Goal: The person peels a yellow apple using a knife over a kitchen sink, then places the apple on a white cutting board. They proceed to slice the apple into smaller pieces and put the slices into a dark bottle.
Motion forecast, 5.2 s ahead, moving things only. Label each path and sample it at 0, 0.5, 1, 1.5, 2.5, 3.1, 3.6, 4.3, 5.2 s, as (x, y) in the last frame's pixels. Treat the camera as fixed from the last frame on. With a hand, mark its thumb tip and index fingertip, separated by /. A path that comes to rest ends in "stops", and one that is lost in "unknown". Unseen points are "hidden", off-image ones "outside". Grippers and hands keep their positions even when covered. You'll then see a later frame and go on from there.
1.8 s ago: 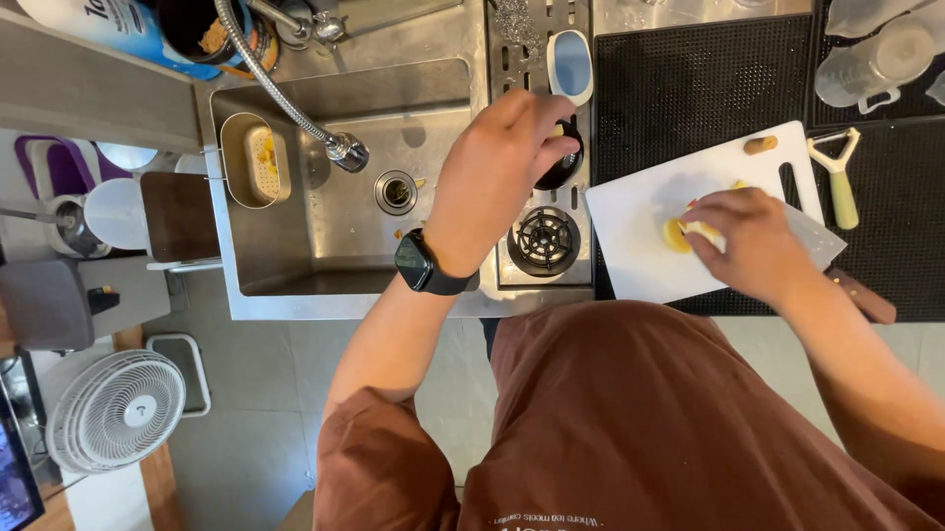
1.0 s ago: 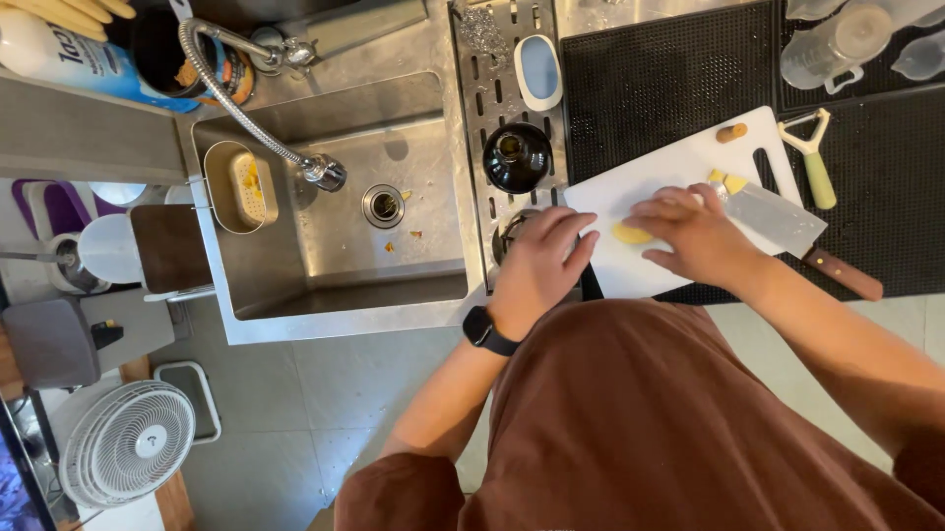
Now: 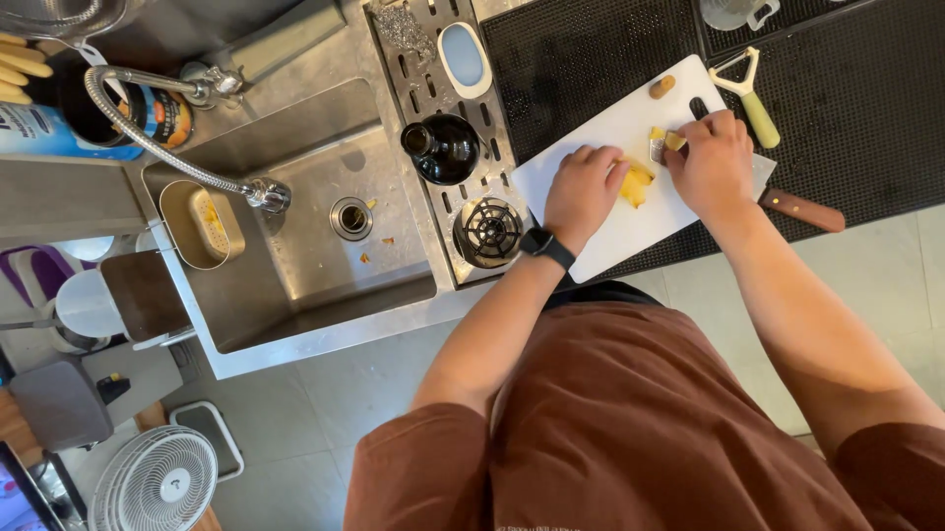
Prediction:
cleaver knife with wooden handle: (750, 181) (750, 181) (750, 181) (750, 181) (750, 181) (750, 181) (750, 181) (750, 181) (687, 208)
small apple piece: (675, 142) (678, 153) (702, 146) (428, 154) (399, 146) (400, 160) hidden hidden hidden
left hand: (628, 165)/(620, 156) (644, 151)/(646, 146) (657, 154)/(655, 147) (670, 134)/(676, 133) (686, 93)/(695, 82) (390, 173)/(393, 152) (394, 175)/(405, 185) (399, 176)/(420, 129) (572, 229)/(577, 219)
right hand: (671, 156)/(687, 136) (674, 162)/(682, 144) (703, 150)/(704, 141) (446, 148)/(421, 144) (471, 165)/(449, 115) (728, 275)/(727, 266) (640, 253)/(634, 239) (572, 225)/(563, 209) (713, 258)/(722, 245)

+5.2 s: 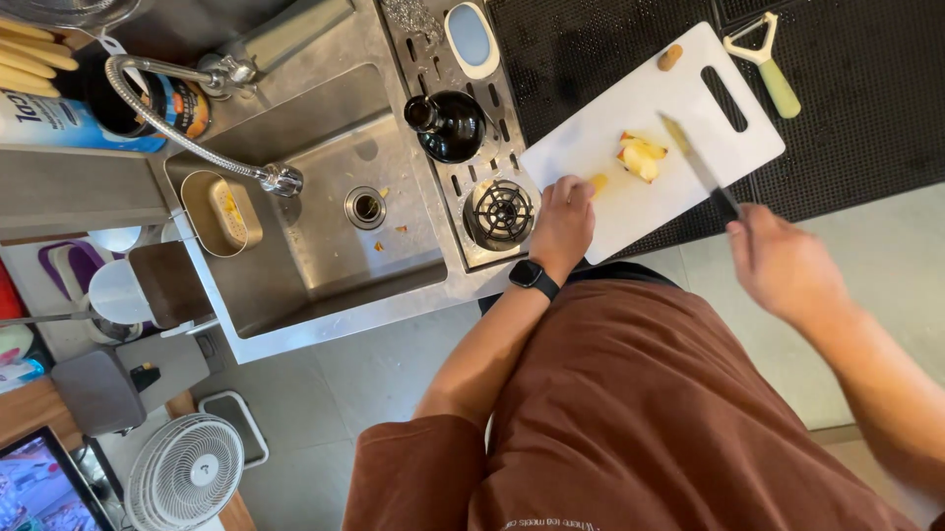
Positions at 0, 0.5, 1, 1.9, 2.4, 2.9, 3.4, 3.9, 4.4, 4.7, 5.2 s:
cleaver knife with wooden handle: (706, 177) (643, 220) (642, 223) (642, 223) (637, 225) (632, 228) stops
right hand: (734, 228)/(743, 215) (678, 264)/(672, 241) (674, 267)/(675, 258) (667, 268)/(674, 257) (663, 273)/(669, 261) (661, 280)/(666, 269) (659, 280)/(659, 266) (662, 278)/(666, 270) (658, 281)/(666, 270) stops

